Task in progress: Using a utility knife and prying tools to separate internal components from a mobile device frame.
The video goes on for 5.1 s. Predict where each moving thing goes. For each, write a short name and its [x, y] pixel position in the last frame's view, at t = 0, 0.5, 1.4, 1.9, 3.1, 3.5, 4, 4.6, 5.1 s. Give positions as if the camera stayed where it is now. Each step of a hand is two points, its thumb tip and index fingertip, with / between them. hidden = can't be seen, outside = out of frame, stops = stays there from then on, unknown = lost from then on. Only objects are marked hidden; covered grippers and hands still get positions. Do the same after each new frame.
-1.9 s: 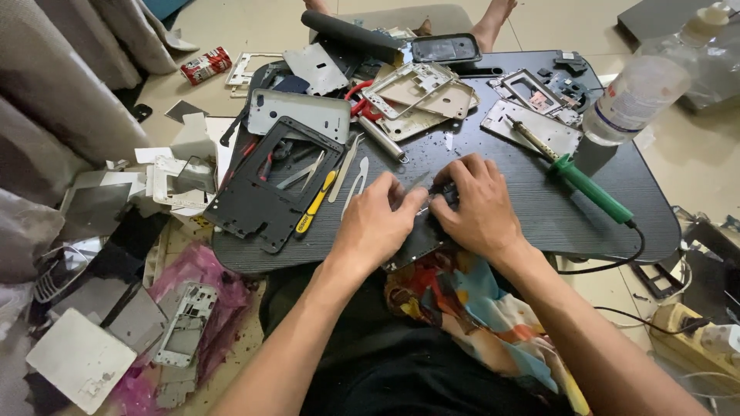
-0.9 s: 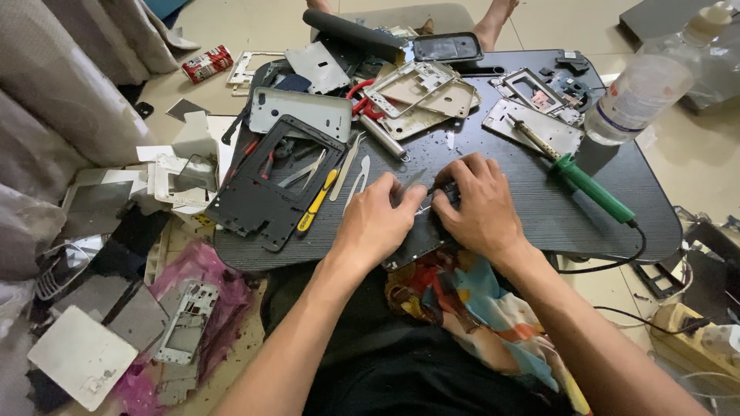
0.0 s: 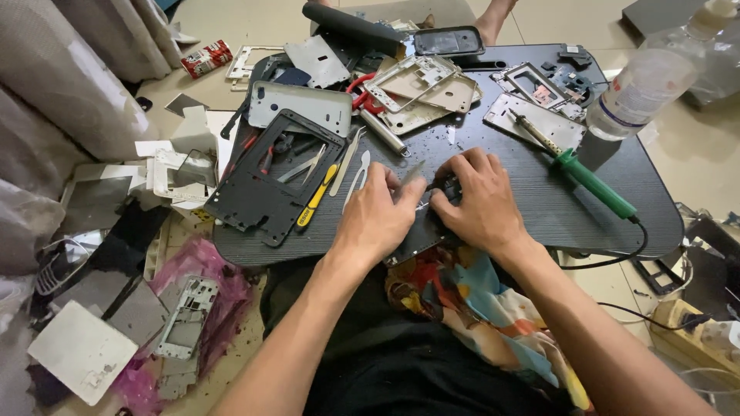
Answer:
yellow-handled utility knife: [408, 178] [404, 178] [408, 181] [409, 182] [337, 248] [338, 244] [346, 246] [339, 230] [329, 249]
black phone frame: [421, 224] [422, 223] [424, 223] [422, 223] [425, 208] [425, 208] [420, 206] [422, 210] [420, 214]
left hand: [424, 179]/[398, 193] [413, 188]/[395, 199] [417, 187]/[404, 207] [421, 187]/[407, 208] [429, 202]/[408, 211] [426, 202]/[405, 207] [431, 202]/[415, 206] [429, 199]/[412, 218] [435, 201]/[418, 220]
right hand: [433, 193]/[440, 177] [437, 196]/[440, 183] [438, 192]/[440, 179] [439, 196]/[441, 178] [447, 196]/[456, 183] [450, 197]/[459, 185] [456, 190]/[457, 186] [469, 193]/[454, 188] [470, 191]/[454, 187]

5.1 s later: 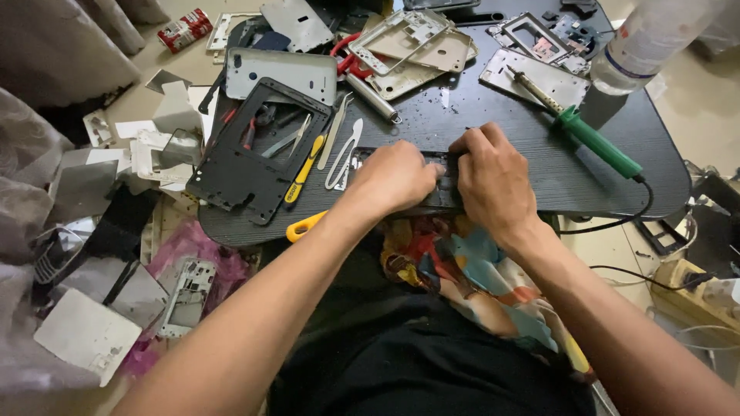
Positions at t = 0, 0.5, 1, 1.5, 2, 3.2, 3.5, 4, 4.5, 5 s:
yellow-handled utility knife: [321, 221] [328, 213] [324, 197] [326, 220] [320, 193] [318, 194] [324, 214] [327, 202] [328, 204] [320, 190]
left hand: [431, 165]/[415, 186] [428, 165]/[409, 192] [423, 170]/[404, 182] [424, 166]/[406, 187] [423, 166]/[408, 175] [423, 169]/[409, 179] [425, 168]/[406, 184] [425, 170]/[411, 180] [416, 166]/[405, 171] [405, 159]/[398, 177]

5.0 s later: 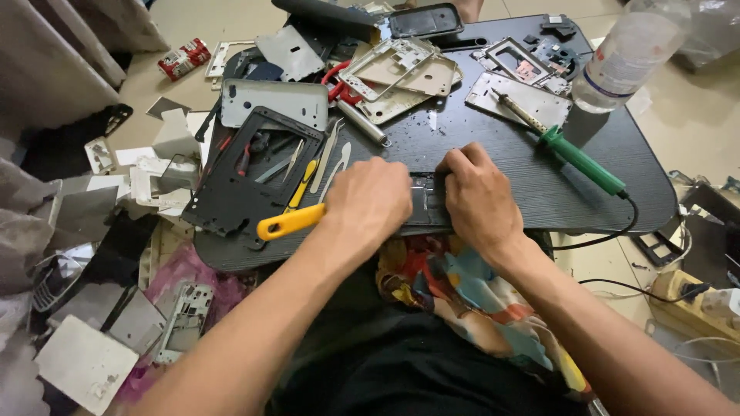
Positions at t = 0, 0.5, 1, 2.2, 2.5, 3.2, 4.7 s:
yellow-handled utility knife: [312, 216] [312, 231] [318, 236] [325, 233] [336, 240] [327, 230] [334, 153]
black phone frame: [410, 199] [403, 194] [401, 190] [400, 186] [397, 186] [397, 191] [413, 189]
left hand: [393, 184]/[387, 201] [389, 190]/[384, 204] [400, 182]/[388, 190] [391, 189]/[393, 185] [403, 198]/[406, 189] [392, 197]/[396, 198] [400, 153]/[397, 158]
right hand: [452, 173]/[439, 170] [447, 177]/[445, 175] [412, 221]/[438, 178] [407, 234]/[444, 181] [407, 237]/[445, 181] [411, 237]/[440, 179] [432, 165]/[448, 181]

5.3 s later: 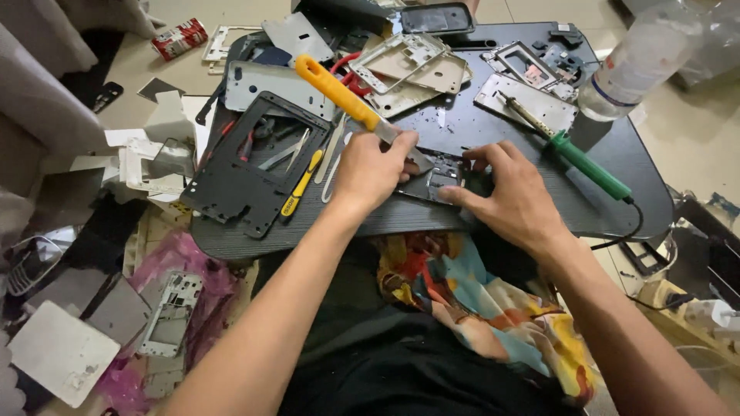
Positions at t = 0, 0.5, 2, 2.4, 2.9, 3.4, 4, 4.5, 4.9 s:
yellow-handled utility knife: [365, 116] [367, 99] [338, 117] [330, 124] [366, 131] [360, 134] [362, 97] [387, 102] [409, 177]
black phone frame: [428, 176] [423, 175] [396, 173] [418, 189] [417, 182] [413, 191] [419, 182] [420, 178] [425, 182]
left hand: [415, 139]/[411, 148] [409, 124]/[394, 138] [336, 150]/[363, 165] [332, 146]/[355, 157] [362, 149]/[370, 164] [361, 152]/[369, 166] [353, 111]/[369, 83] [413, 83]/[399, 117] [413, 185]/[401, 196]
right hand: [444, 190]/[466, 154] [428, 206]/[458, 152] [422, 159]/[440, 161] [454, 178]/[456, 166] [446, 175]/[449, 165] [441, 186]/[443, 173] [453, 182]/[457, 163] [449, 170]/[458, 161] [447, 171]/[453, 158]

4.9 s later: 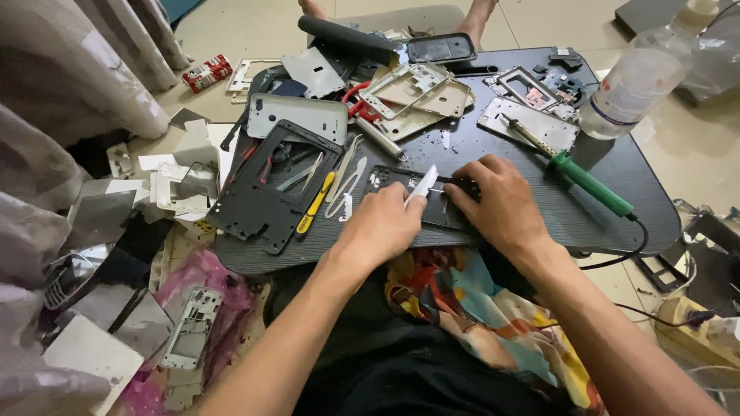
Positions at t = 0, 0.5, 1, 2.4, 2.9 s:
yellow-handled utility knife: [414, 194] [407, 208] [392, 203] [389, 204] [376, 219]
left hand: [418, 202]/[407, 213] [416, 200]/[392, 215] [410, 202]/[392, 226] [413, 209]/[391, 230] [410, 202]/[397, 213]
right hand: [451, 188]/[457, 176] [434, 234]/[469, 181] [433, 237]/[461, 184] [437, 240]/[448, 181] [441, 215]/[451, 183]

